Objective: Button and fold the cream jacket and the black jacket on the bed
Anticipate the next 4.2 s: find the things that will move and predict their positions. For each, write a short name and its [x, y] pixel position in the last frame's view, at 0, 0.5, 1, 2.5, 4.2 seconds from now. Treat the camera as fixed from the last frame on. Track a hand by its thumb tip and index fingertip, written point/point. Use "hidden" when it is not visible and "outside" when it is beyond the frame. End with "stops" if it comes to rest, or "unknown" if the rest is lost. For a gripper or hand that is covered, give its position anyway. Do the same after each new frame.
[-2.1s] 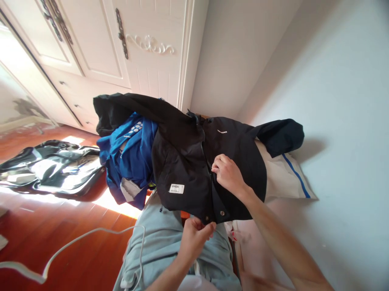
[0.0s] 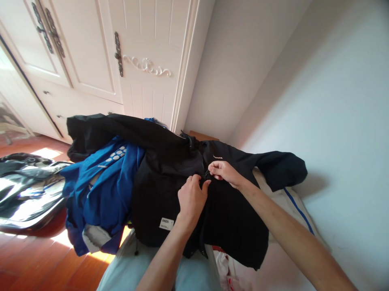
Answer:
left hand: [206, 181]/[200, 182] [206, 185]/[203, 191] [199, 166]/[197, 166] [197, 171]/[197, 166] [196, 171]/[196, 166]
right hand: [206, 169]/[210, 172] [201, 164]/[204, 164] [198, 167]/[201, 167] [202, 150]/[204, 149] [208, 142]/[209, 144]

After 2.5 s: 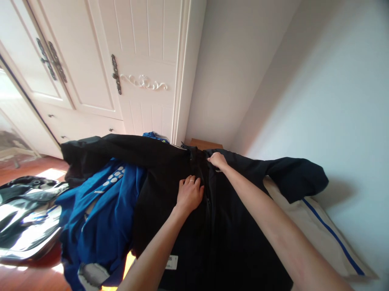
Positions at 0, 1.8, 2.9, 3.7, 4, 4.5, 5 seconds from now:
left hand: [202, 186]/[201, 180] [201, 186]/[200, 180] [203, 212]/[205, 204] [210, 217]/[209, 201] [210, 217]/[208, 203] [215, 212]/[214, 212] [214, 214]/[213, 211]
right hand: [205, 161]/[208, 159] [211, 151]/[212, 153] [209, 208]/[206, 200] [209, 188]/[209, 192] [206, 181]/[207, 185] [206, 187]/[206, 190] [205, 166]/[204, 169]

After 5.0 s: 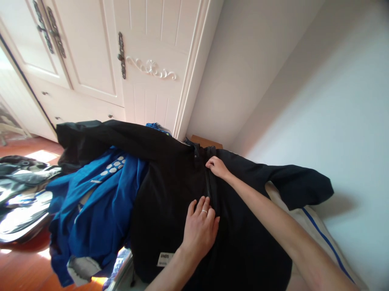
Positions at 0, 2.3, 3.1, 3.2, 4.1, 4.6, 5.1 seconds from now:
black jacket: [210, 209] [206, 199] [210, 204] [207, 202] [204, 193] [206, 191] [207, 190]
left hand: [216, 216]/[214, 211] [214, 214]/[215, 210] [215, 188]/[212, 191] [210, 160]/[209, 164] [195, 140]/[194, 140] [201, 139]/[198, 137] [199, 138]/[200, 134]
right hand: [207, 165]/[206, 167] [197, 133]/[198, 136] [210, 148]/[212, 149] [210, 147]/[212, 149] [204, 141]/[204, 139] [205, 139]/[206, 137] [206, 138]/[206, 136]

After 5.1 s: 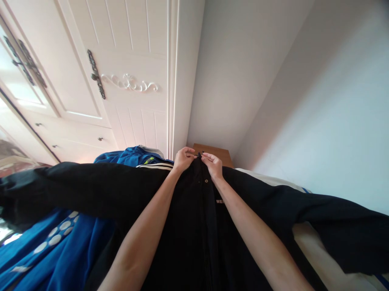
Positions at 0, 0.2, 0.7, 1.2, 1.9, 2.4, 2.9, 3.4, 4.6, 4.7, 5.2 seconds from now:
black jacket: [208, 236] [207, 235] [208, 234] [209, 234] [209, 236] [208, 239] [210, 248] stops
left hand: [194, 158]/[195, 153] [192, 158]/[194, 153] [196, 158]/[193, 155] [197, 159]/[193, 155] [196, 158]/[192, 154] [192, 151]/[188, 158] [194, 183]/[192, 190] [194, 180]/[196, 183] [200, 184]/[196, 179] stops
right hand: [201, 158]/[203, 154] [201, 158]/[202, 154] [201, 158]/[202, 155] [200, 160]/[199, 158] [201, 158]/[202, 155] [195, 168]/[199, 169] [202, 185]/[203, 183] [203, 184]/[201, 179] stops

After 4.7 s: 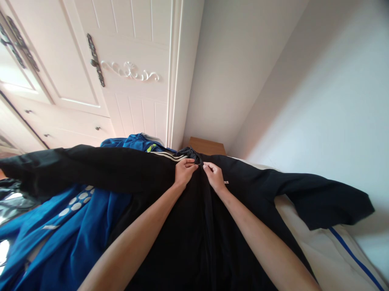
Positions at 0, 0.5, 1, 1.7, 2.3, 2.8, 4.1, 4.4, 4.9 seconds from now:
black jacket: [205, 218] [207, 218] [206, 219] [206, 220] [207, 219] [208, 237] [211, 239] [213, 255] [213, 262]
left hand: [199, 166]/[195, 162] [199, 164]/[194, 163] [200, 166]/[195, 166] [200, 168]/[195, 167] [198, 167]/[193, 162] [187, 160]/[187, 158] outside outside outside
right hand: [204, 165]/[200, 163] [203, 164]/[201, 163] [202, 166]/[199, 164] [200, 169]/[198, 167] [203, 167]/[202, 164] [215, 186]/[214, 180] outside outside outside

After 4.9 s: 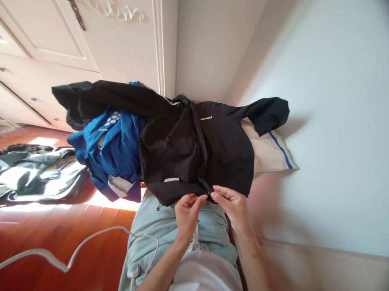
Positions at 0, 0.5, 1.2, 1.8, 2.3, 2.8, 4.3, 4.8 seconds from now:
left hand: [207, 196]/[202, 198] [210, 197]/[204, 205] [210, 196]/[206, 197] [196, 194]/[192, 196] [204, 194]/[195, 194] [200, 195]/[190, 199] unknown
right hand: [212, 193]/[213, 186] [214, 195]/[212, 188] [215, 195]/[210, 188] [210, 199]/[203, 188] [217, 193]/[212, 183] [219, 191]/[214, 181] [182, 129]/[178, 121] [169, 120]/[169, 117]

